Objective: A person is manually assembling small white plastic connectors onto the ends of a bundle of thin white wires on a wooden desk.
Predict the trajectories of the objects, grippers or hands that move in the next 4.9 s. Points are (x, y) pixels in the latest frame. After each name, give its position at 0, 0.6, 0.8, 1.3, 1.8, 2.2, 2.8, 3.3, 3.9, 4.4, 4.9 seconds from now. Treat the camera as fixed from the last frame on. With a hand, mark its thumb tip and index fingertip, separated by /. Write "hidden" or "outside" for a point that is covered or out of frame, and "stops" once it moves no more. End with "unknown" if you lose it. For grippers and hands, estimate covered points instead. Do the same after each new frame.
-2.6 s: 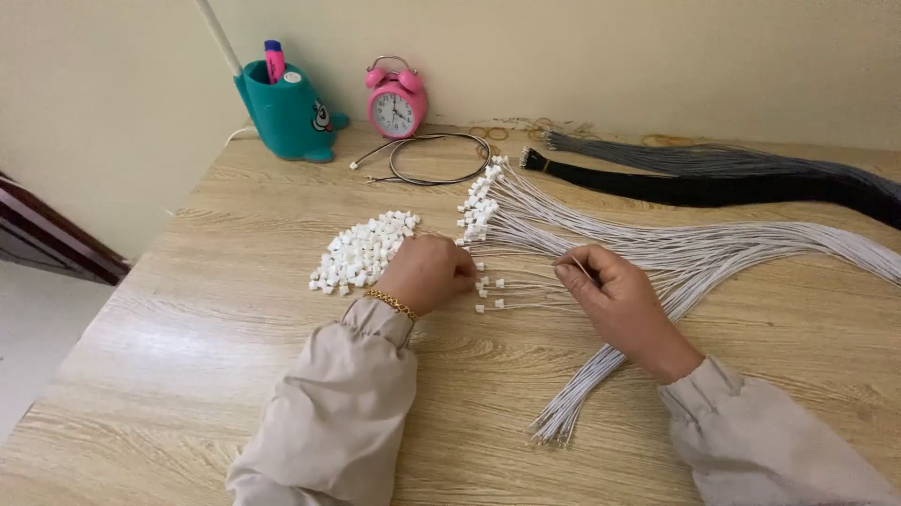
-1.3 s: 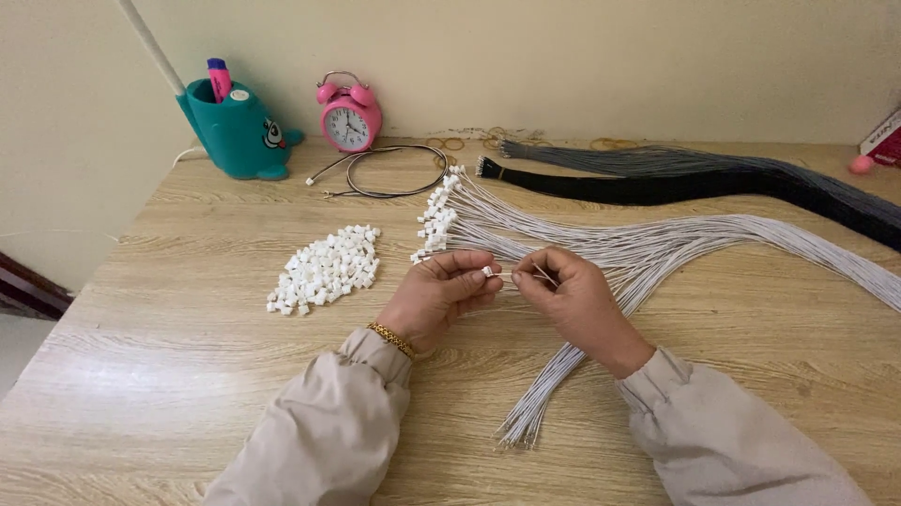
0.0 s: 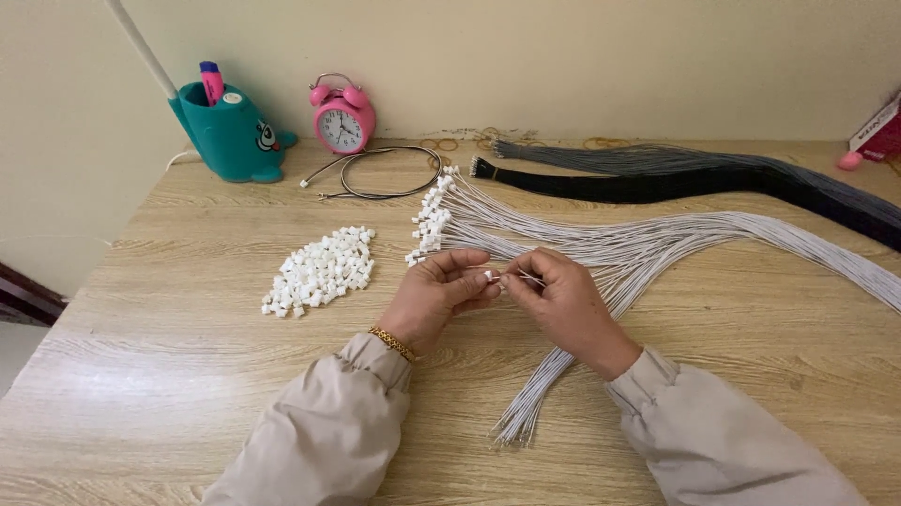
few thin white wires: (527, 277) (526, 263) (528, 278) (514, 263) (516, 269) (514, 266) (515, 265) (515, 270) (522, 272) (525, 273) (529, 276)
left hand: (487, 278)/(488, 255) (495, 258)/(492, 233) (522, 279)/(521, 256) (493, 271)/(489, 246) (379, 267)/(376, 261) (377, 260)/(372, 263) (472, 260)/(480, 248) (488, 271)/(496, 253) (483, 273)/(484, 254) (485, 276)/(488, 256) (492, 279)/(491, 259)
right hand: (506, 279)/(504, 273) (513, 261)/(503, 264) (508, 278)/(498, 276) (517, 269)/(510, 268) (515, 266)/(508, 270) (512, 269)/(507, 271) (513, 262)/(505, 262) (507, 269)/(500, 264) (512, 275)/(510, 270) stops

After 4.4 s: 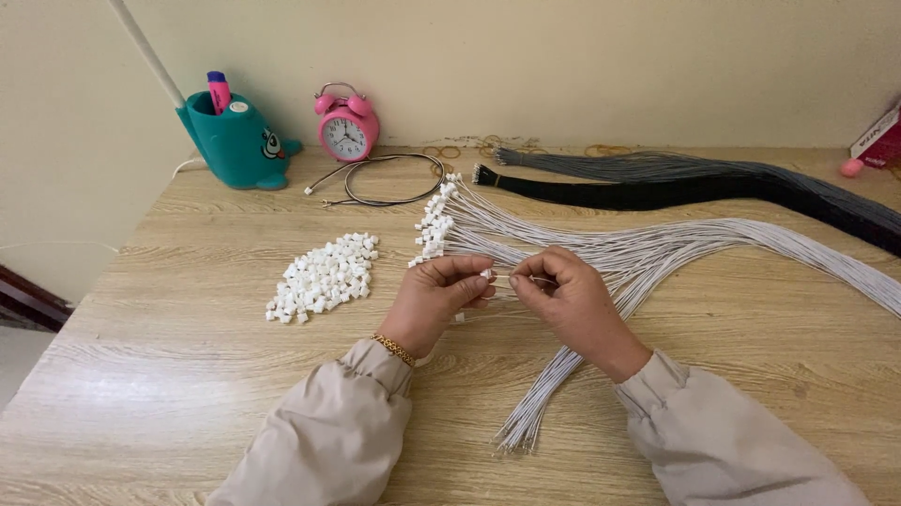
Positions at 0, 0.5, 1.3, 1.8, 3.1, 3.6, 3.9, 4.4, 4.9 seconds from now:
small bunch of thin white wires: hidden hidden hidden hidden (508, 338) (480, 327) (476, 326) (479, 314) (482, 304)
left hand: (487, 281)/(491, 262) (494, 284)/(493, 264) (485, 273)/(486, 256) (420, 275)/(426, 255) (434, 324)/(444, 306) (449, 326)/(448, 313) (461, 325)/(458, 316) (492, 321)/(467, 265) (343, 299)/(349, 279)
right hand: (514, 282)/(514, 278) (514, 281)/(519, 281) (510, 282)/(515, 268) (534, 418)/(528, 390) (521, 350)/(525, 345) (485, 339)/(485, 335) (474, 331)/(473, 329) (478, 319)/(471, 316) (486, 308)/(483, 316)

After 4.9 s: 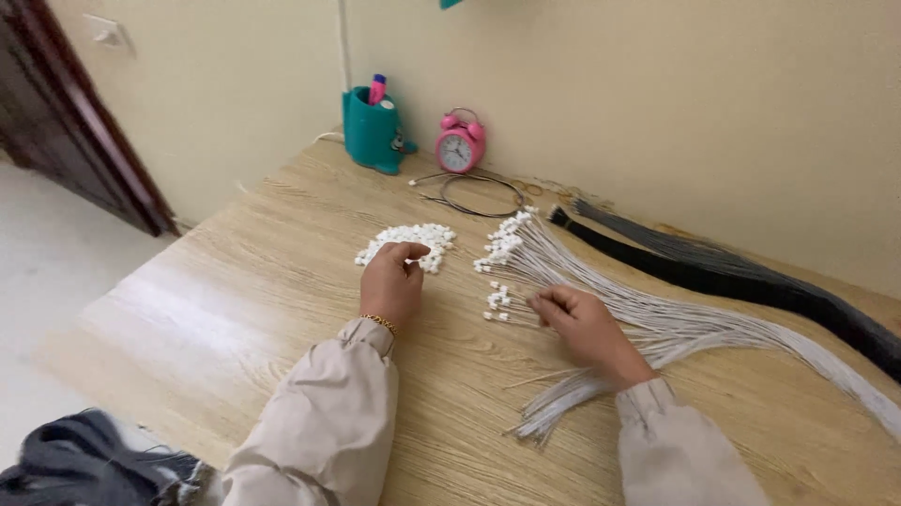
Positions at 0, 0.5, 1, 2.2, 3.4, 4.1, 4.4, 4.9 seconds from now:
left hand: (416, 268)/(427, 254) (437, 271)/(435, 262) (432, 274)/(430, 268) (455, 307)/(457, 300) (520, 294)/(519, 292) (508, 290)/(520, 276) (506, 285)/(514, 274) (512, 290)/(518, 282)
right hand: (535, 305)/(529, 312) (532, 301)/(524, 296) (529, 304)/(524, 299) (537, 302)/(531, 295) stops

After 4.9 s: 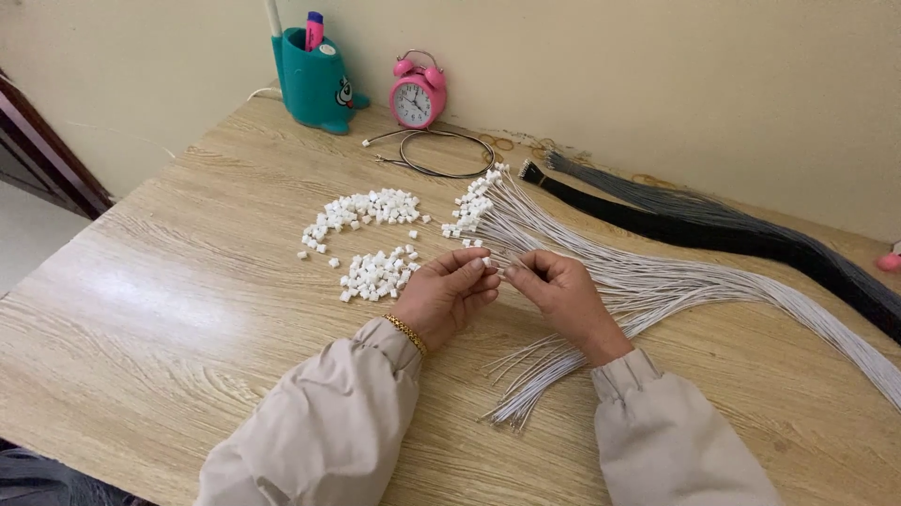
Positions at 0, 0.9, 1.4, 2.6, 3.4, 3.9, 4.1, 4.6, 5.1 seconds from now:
small white plastic connector: (487, 261) (488, 265) (488, 266) (489, 267) (494, 268) (469, 322) stops
small bunch of thin white wires: (515, 263) (515, 267) (522, 265) (522, 266) (516, 267) (536, 242) (531, 248) (516, 255) (508, 262)
left hand: (481, 262)/(487, 253) (483, 267)/(489, 256) (482, 268)/(488, 258) (485, 269)/(489, 258) (489, 269)/(493, 260) (428, 233)/(436, 226) (424, 254)/(423, 240) (428, 257)/(425, 253) (492, 266)/(494, 260)
right hand: (507, 269)/(505, 272) (511, 275)/(513, 287) (510, 273)/(508, 265) (505, 274)/(509, 279) (502, 276)/(503, 274) (531, 246)/(518, 252) (529, 246)/(521, 251) (518, 258)/(513, 264) (507, 269)/(504, 272)

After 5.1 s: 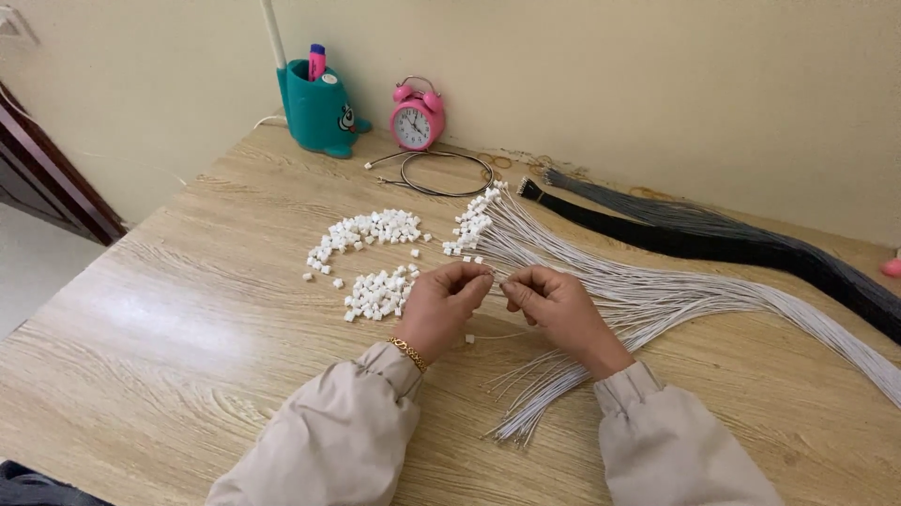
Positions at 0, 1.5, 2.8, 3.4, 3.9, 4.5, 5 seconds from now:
small bunch of thin white wires: (507, 278) (521, 278) (527, 281) stops

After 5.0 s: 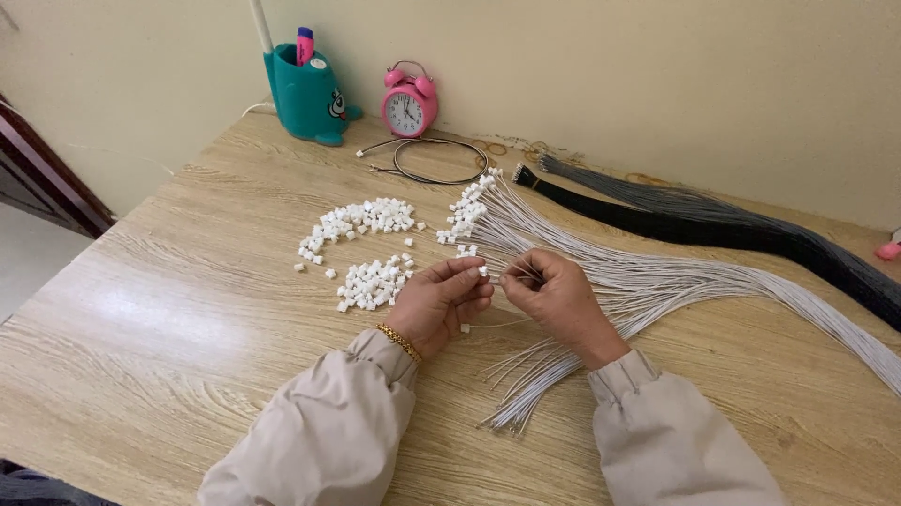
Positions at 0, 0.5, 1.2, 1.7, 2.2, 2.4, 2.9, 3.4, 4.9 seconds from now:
small white plastic connector: (483, 271) (487, 274) (460, 302) (460, 302) (460, 302) (460, 302) hidden hidden hidden
small bunch of thin white wires: (522, 273) (518, 273) (517, 251) (517, 250) (510, 252) (510, 252) (507, 259) (518, 254) (532, 267)
left hand: (477, 273)/(483, 263) (483, 276)/(487, 266) (414, 240)/(418, 218) (425, 239)/(428, 240) (431, 247)/(439, 240) (480, 253)/(491, 243) (493, 262)/(497, 260) (494, 260)/(497, 254) (485, 260)/(491, 248)
right hand: (503, 278)/(504, 273) (499, 281)/(500, 278) (512, 253)/(505, 254) (513, 255)/(509, 256) (510, 259)/(505, 260) (511, 257)/(504, 262) (506, 260)/(500, 267) (507, 261)/(504, 263) (510, 271)/(513, 268)

